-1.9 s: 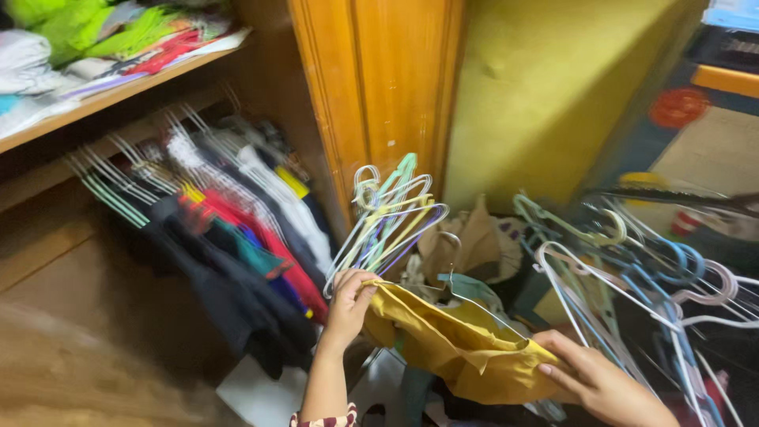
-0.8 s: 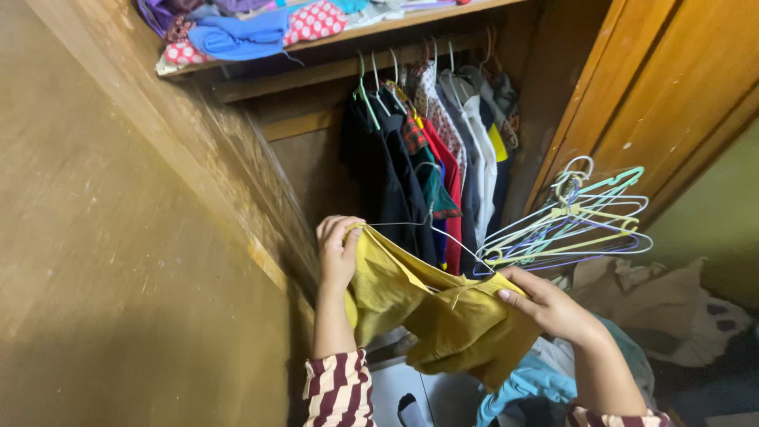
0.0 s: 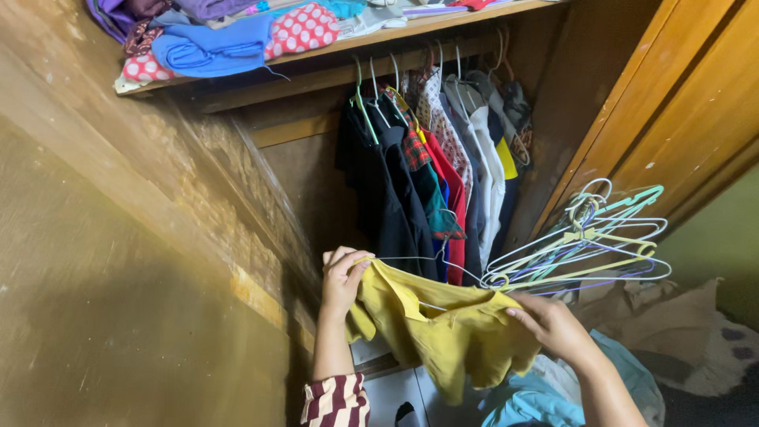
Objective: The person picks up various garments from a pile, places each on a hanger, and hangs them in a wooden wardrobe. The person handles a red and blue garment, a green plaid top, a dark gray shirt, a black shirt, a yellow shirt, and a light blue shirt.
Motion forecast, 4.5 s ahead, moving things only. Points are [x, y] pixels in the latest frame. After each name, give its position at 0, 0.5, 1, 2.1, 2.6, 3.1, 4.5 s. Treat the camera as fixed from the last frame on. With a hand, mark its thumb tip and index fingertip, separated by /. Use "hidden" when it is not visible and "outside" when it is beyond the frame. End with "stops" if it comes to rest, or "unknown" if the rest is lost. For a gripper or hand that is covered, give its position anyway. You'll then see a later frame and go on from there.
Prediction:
yellow shirt: [441, 326] [428, 317] [397, 321] [374, 281] [370, 253] [369, 245] [361, 248]
thin wire hanger: [440, 257] [413, 259] [358, 239] [332, 172] [338, 180] [337, 171] [338, 149]
left hand: [369, 261]/[369, 253] [339, 249]/[342, 230] [345, 239]/[342, 225] [305, 155]/[304, 147] [317, 156]/[312, 152] [331, 167]/[319, 158] [352, 194]/[329, 176]
right hand: [508, 310]/[507, 290] [494, 306]/[491, 300] [406, 296]/[402, 297] [328, 223]/[315, 182] [337, 215]/[323, 181] [337, 178]/[327, 170] [376, 236]/[366, 191]

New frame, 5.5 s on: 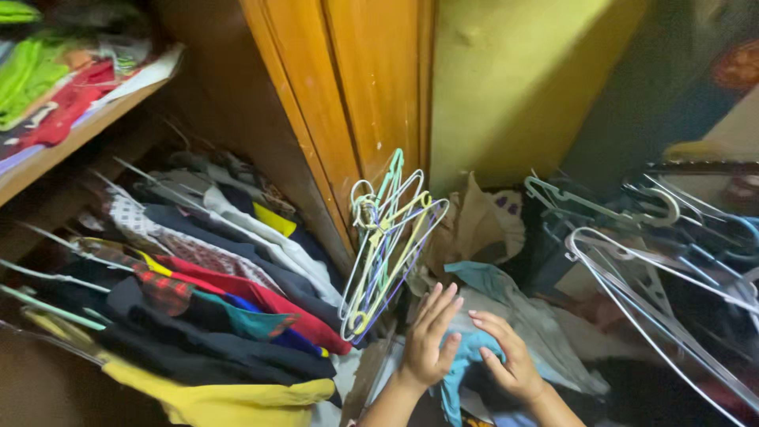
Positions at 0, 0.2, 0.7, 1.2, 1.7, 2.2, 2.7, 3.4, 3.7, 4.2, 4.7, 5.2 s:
light blue shirt: [480, 330] [480, 330] [480, 330] [510, 312] [494, 293] [506, 290] [493, 293] [547, 327] [542, 304] [527, 327] [490, 262] [513, 279]
left hand: [458, 333]/[458, 300] [500, 330]/[500, 304] [534, 374]/[530, 350] [526, 354]/[507, 296] [497, 311]/[492, 289] [486, 235]/[498, 236] [466, 210]/[476, 212] [547, 307]/[571, 261] [546, 283]/[557, 271] [525, 313]/[534, 307] [510, 249]/[502, 211] [443, 202]/[430, 179]
right hand: [482, 350]/[475, 321] [515, 377]/[511, 349] [594, 384]/[590, 364] [565, 313]/[562, 296] [542, 283]/[543, 253] [540, 299]/[566, 259] [564, 301]/[557, 302] [599, 280]/[578, 273] [557, 337]/[595, 291] [557, 312]/[550, 295] [501, 317]/[515, 300] [704, 289]/[712, 275]

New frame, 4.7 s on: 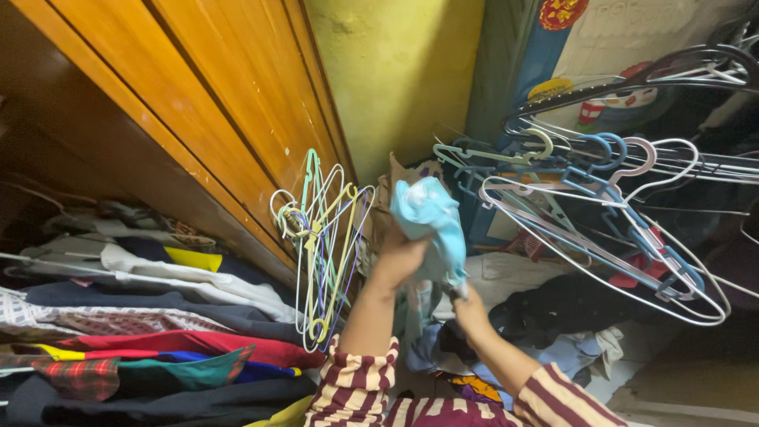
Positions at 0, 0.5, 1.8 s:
light blue shirt: [429, 243] [450, 254] [560, 336]
left hand: [435, 230]/[418, 197] [362, 204]/[345, 184] [540, 282]/[561, 278]
right hand: [449, 292]/[458, 273] [589, 220]/[592, 207] [686, 345]/[672, 314]

